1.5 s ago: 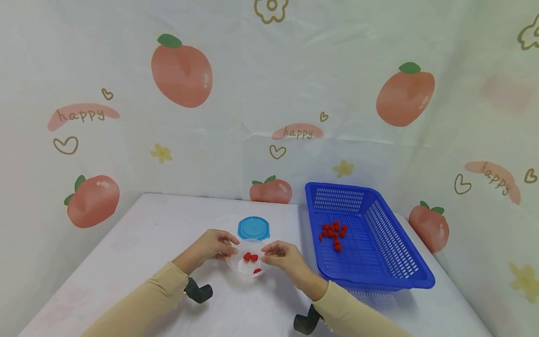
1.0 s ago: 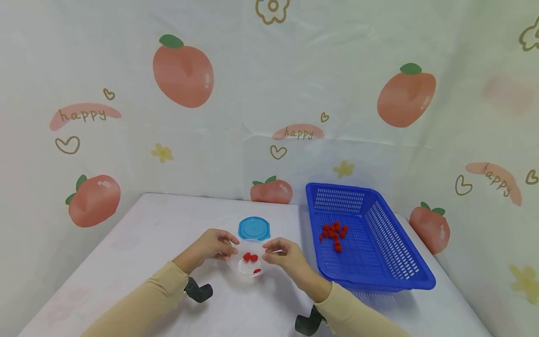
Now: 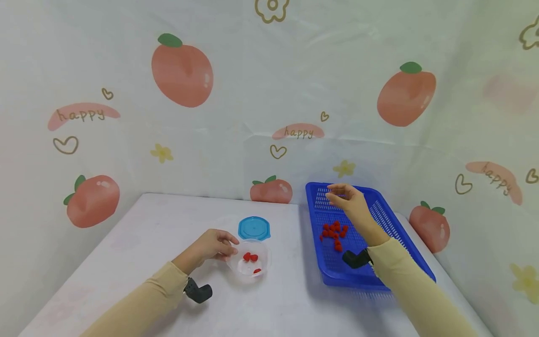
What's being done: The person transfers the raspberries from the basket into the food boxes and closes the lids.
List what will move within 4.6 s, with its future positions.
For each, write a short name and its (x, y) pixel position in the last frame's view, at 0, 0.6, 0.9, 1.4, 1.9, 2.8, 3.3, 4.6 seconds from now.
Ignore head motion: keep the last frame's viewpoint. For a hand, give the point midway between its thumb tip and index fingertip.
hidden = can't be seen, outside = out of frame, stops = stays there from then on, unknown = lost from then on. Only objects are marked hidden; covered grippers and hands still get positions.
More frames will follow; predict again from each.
red raspberry: (337, 243) (337, 243) (337, 243) (337, 243) (337, 242) (337, 242) (337, 237) (339, 207)
right hand: (325, 192) (333, 217) (336, 229) (338, 240) (337, 245) (337, 247) (336, 241) (339, 208)

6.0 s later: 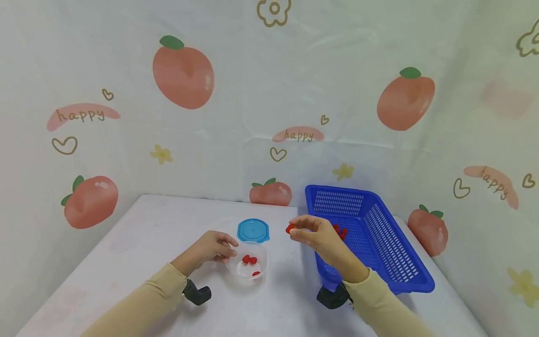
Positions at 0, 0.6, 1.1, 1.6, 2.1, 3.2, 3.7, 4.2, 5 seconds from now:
red raspberry: (291, 229) (269, 252) (266, 256) (264, 258) (264, 258) (264, 257) (264, 258) (257, 267) (257, 267)
right hand: (287, 230) (265, 253) (262, 257) stops

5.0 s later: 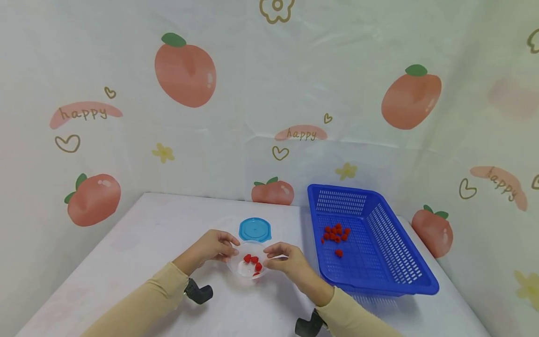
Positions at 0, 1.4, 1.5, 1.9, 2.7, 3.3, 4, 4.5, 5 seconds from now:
right hand: (261, 259) (326, 200) (331, 198) (334, 214) (338, 245) (339, 255) (338, 257) (339, 258) (336, 249)

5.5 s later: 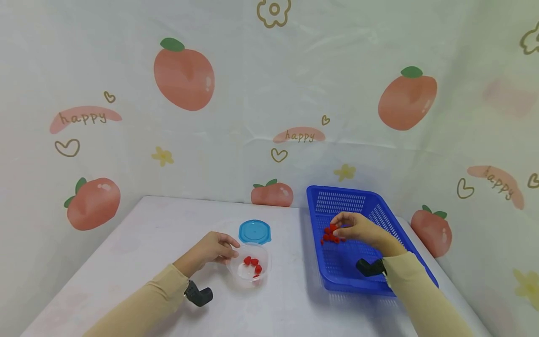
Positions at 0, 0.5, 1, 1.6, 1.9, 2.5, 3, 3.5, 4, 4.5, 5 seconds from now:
red raspberry: (334, 227) (331, 214) (321, 214) (287, 239) (273, 252) (267, 260) (265, 261) (265, 261) (264, 261) (243, 265) (243, 265)
right hand: (332, 232) (328, 220) (317, 218) (281, 242) (267, 256) (260, 264) stops

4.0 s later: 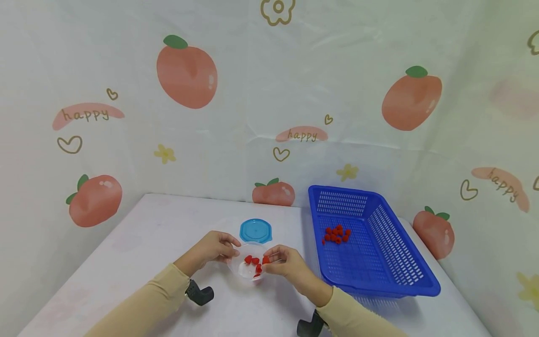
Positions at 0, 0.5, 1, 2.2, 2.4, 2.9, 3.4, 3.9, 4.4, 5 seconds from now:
red raspberry: (265, 260) (244, 264) stops
right hand: (261, 265) (261, 265) (261, 266) (268, 254) (285, 234) (329, 193) (345, 209) (345, 230) (348, 239) (345, 243)

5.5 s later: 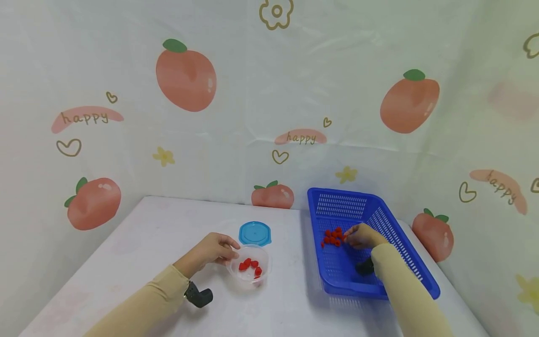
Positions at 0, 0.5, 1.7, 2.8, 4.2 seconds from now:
red raspberry: (345, 238) (347, 226) (339, 187) (278, 243) (265, 261)
right hand: (346, 242) (347, 229) (338, 189) (275, 246) (262, 264)

